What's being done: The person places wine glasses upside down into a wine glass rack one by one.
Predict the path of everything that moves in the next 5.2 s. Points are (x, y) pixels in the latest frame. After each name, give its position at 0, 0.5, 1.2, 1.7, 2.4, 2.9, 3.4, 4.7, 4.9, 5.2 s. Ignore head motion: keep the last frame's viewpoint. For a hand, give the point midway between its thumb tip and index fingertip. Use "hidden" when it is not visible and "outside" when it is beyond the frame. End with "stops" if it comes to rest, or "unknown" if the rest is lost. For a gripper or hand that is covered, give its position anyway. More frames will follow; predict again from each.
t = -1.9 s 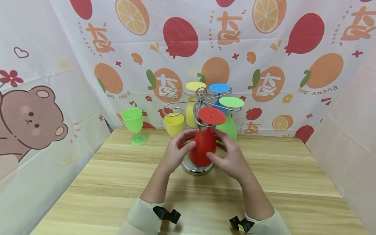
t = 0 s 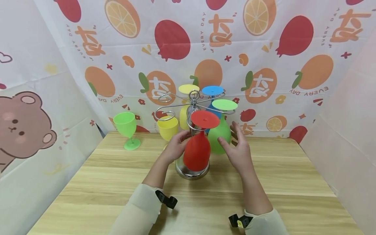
red plastic wine glass: (199, 145) (199, 145) (199, 145) (209, 147) (233, 141) (236, 137) stops
chrome wine glass rack: (193, 130) (192, 130) (193, 131) (196, 132) (208, 135) stops
left hand: (185, 135) (184, 135) (185, 135) (188, 138) (197, 139) (200, 136) (200, 136) (163, 129) (161, 123) (162, 122)
right hand: (216, 129) (215, 130) (216, 130) (221, 129) (244, 123) (237, 124) (232, 127) stops

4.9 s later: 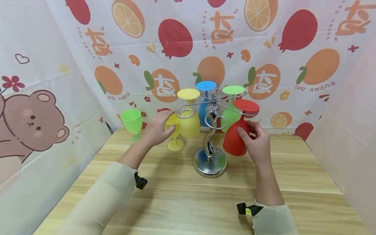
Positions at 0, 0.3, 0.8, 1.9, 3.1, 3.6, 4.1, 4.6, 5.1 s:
yellow plastic wine glass: (174, 129) (175, 128) (176, 129) (170, 133) (163, 138) (168, 145) (171, 144) (166, 139) (167, 134)
left hand: (165, 119) (166, 119) (171, 120) (167, 120) (154, 124) (153, 127) (152, 130) (149, 128) (153, 124)

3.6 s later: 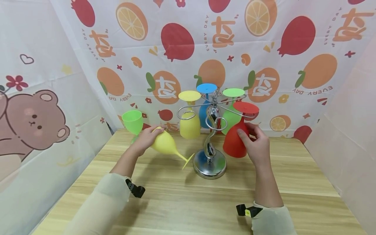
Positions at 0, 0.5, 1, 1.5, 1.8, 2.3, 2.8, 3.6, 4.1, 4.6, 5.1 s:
yellow plastic wine glass: (169, 146) (172, 145) (167, 140) (168, 135) (169, 133) (174, 132) (180, 133) (193, 137) (194, 135) (197, 134) (197, 133)
left hand: (154, 128) (153, 130) (151, 129) (155, 125) (155, 125) (160, 124) (168, 126) (181, 131) (181, 132) (175, 129) (180, 132)
right hand: (233, 125) (233, 125) (233, 125) (237, 124) (244, 127) (244, 136) (217, 142) (186, 142) (188, 142) (190, 140) (191, 140)

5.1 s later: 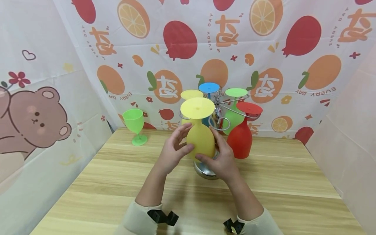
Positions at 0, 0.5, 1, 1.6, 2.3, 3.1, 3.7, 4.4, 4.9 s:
yellow plastic wine glass: (200, 134) (200, 134) (199, 136) (206, 142) (219, 144) (223, 139) (219, 136) (217, 136) (216, 138)
left hand: (183, 133) (186, 135) (185, 136) (190, 140) (202, 145) (207, 144) (205, 141) stops
right hand: (193, 141) (193, 141) (195, 139) (200, 146) (216, 151) (220, 141) (218, 140) (215, 138) (215, 140)

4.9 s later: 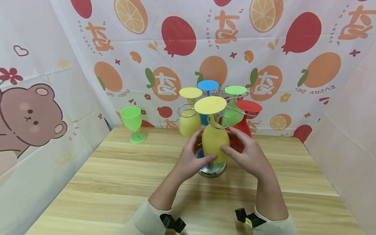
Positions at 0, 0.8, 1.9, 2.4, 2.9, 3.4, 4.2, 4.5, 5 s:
yellow plastic wine glass: (215, 136) (216, 138) (217, 140) (217, 141) stops
left hand: (202, 141) (203, 143) (204, 143) (204, 144) (204, 146) stops
right hand: (214, 139) (213, 140) (215, 140) (214, 140) (213, 144) stops

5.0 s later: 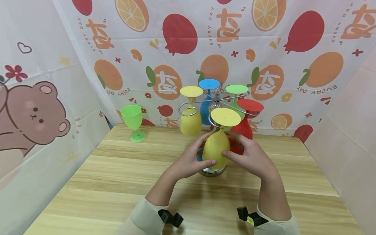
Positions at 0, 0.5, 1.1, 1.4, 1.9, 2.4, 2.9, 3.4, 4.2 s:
left hand: (205, 147) (205, 147) (205, 147) (206, 147) (205, 147) (205, 146) (201, 141) (192, 134) (197, 132)
right hand: (213, 144) (213, 144) (213, 144) (215, 142) (214, 141) (214, 141) (217, 139) (235, 128) (235, 122)

